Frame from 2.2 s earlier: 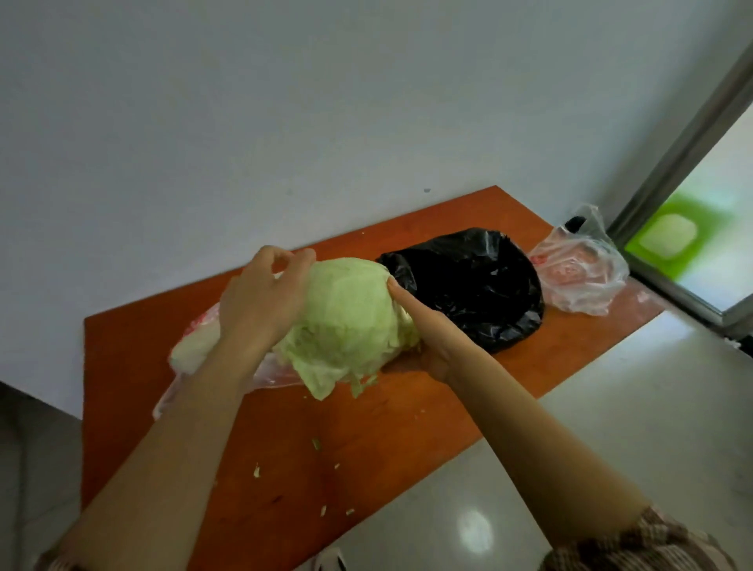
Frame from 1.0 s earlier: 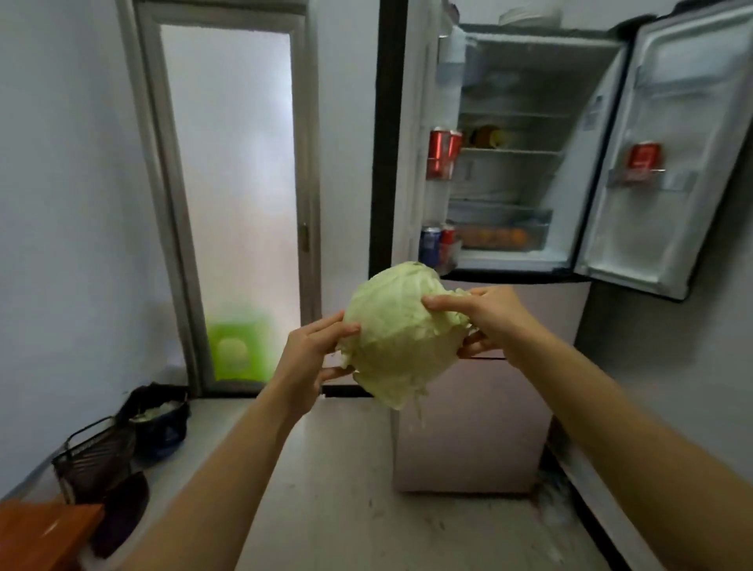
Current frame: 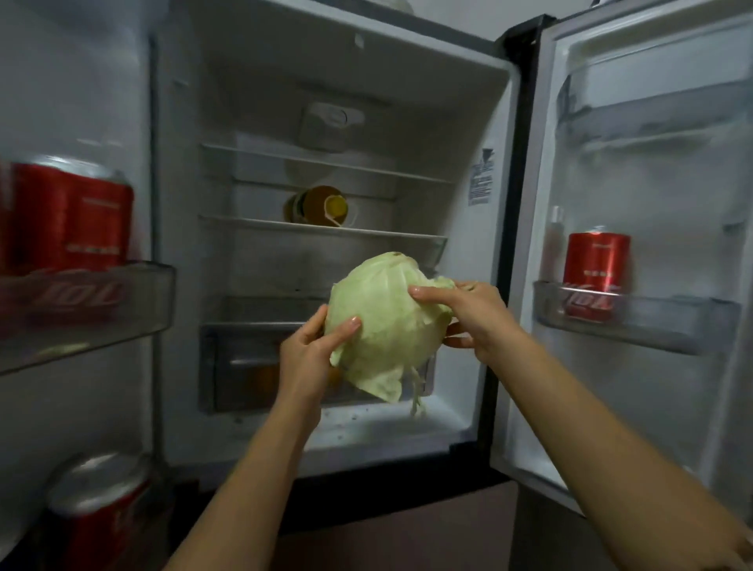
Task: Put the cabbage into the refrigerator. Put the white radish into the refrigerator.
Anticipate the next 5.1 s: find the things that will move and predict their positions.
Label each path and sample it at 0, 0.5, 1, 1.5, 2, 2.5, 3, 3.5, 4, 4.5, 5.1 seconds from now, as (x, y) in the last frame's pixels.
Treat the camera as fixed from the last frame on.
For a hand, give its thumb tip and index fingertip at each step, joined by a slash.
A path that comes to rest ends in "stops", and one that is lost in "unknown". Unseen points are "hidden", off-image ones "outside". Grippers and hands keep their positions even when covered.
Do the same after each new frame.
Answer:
green cabbage: (388, 320) (372, 276) (369, 279) (378, 279) stops
left hand: (361, 323)/(340, 302) (363, 248)/(350, 256) (369, 251)/(361, 253) (383, 264)/(366, 254) (368, 291)/(360, 282) (292, 438)/(285, 412) unknown
right hand: (409, 289)/(428, 290) (391, 249)/(402, 266) (392, 268)/(386, 273) (397, 279)/(393, 282) (400, 288)/(399, 291) (340, 401)/(343, 380) unknown

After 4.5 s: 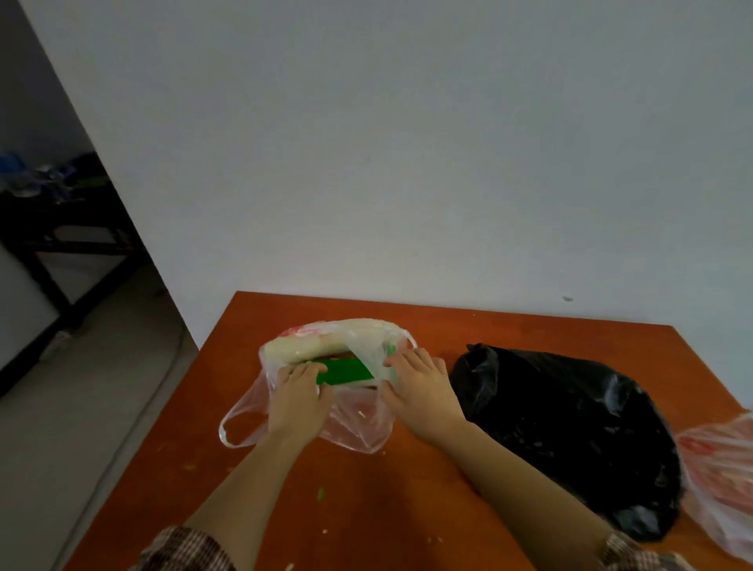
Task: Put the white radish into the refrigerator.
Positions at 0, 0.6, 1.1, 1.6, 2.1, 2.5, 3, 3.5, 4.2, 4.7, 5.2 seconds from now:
white radish: (324, 341) (322, 328) (321, 332) (327, 268) (402, 265) outside hidden hidden hidden hidden hidden
clear plastic bag with red print: (329, 386) (328, 393) (322, 400) (330, 361) (333, 350) stops
left hand: (324, 378)/(324, 362) (286, 363)/(271, 328) (274, 362)/(276, 336) (302, 298)/(315, 273) (385, 337)/(390, 286) outside unknown
right hand: (385, 379)/(383, 360) (315, 343)/(309, 323) (299, 342)/(294, 326) (318, 279)/(344, 256) (400, 253)/(430, 246) outside unknown

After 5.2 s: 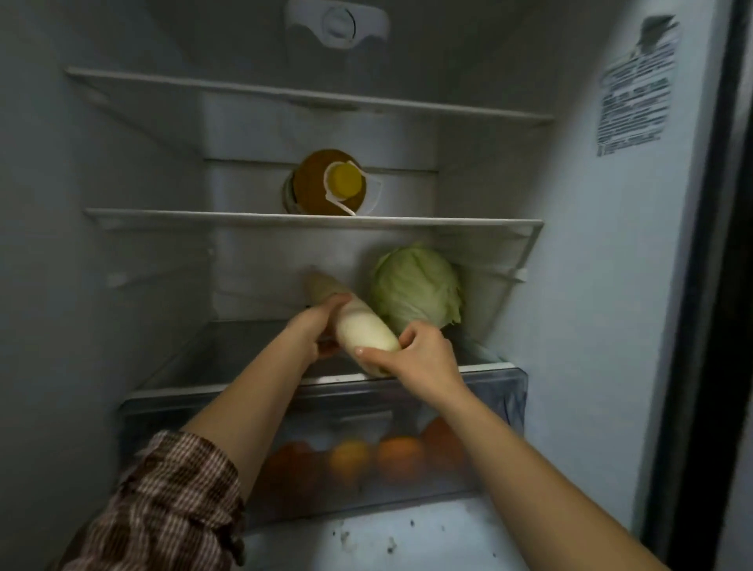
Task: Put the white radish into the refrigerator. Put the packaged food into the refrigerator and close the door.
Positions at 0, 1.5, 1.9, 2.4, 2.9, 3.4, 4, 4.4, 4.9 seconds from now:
right hand: (355, 348)/(399, 348) outside unknown

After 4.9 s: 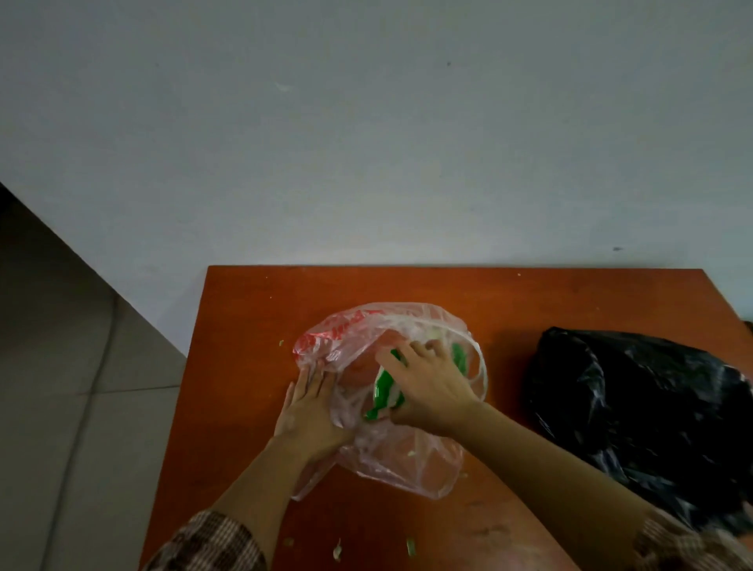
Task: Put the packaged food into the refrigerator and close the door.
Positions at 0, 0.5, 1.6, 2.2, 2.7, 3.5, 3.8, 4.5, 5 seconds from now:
green and white food packet: (414, 374) (510, 377) hidden hidden hidden hidden hidden hidden hidden
clear plastic bag with red print: (382, 394) (385, 419) hidden hidden hidden hidden hidden hidden hidden
left hand: (363, 425)/(330, 361) (351, 431)/(348, 397) unknown
right hand: (377, 409)/(374, 344) (580, 399)/(598, 369) unknown

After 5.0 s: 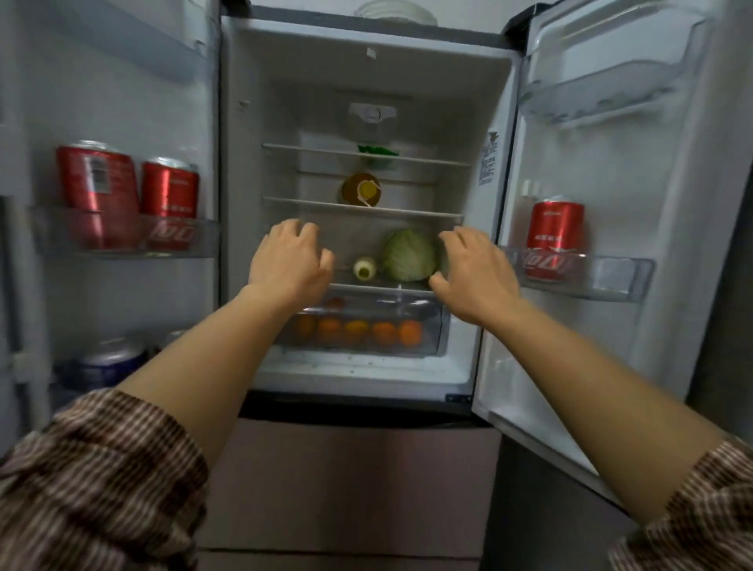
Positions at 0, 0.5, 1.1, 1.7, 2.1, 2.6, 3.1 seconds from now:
left refrigerator door: (106, 212) (106, 212) (111, 197) (246, 203) (256, 201) (261, 204) (264, 207)
right refrigerator door: (606, 241) (606, 241) (597, 239) (564, 233) (540, 231) (488, 240) (468, 244)
left hand: (325, 246)/(313, 230) (169, 274)/(140, 218) (205, 271)/(161, 214) (324, 244)/(292, 156) (321, 289)/(285, 231) (350, 317)/(338, 275) (330, 322)/(338, 276)
right hand: (437, 270)/(444, 237) (510, 300)/(527, 241) (491, 309)/(519, 254) (485, 253)/(510, 174) (502, 241)/(546, 172) (482, 248)/(531, 195) (385, 270)/(401, 228)

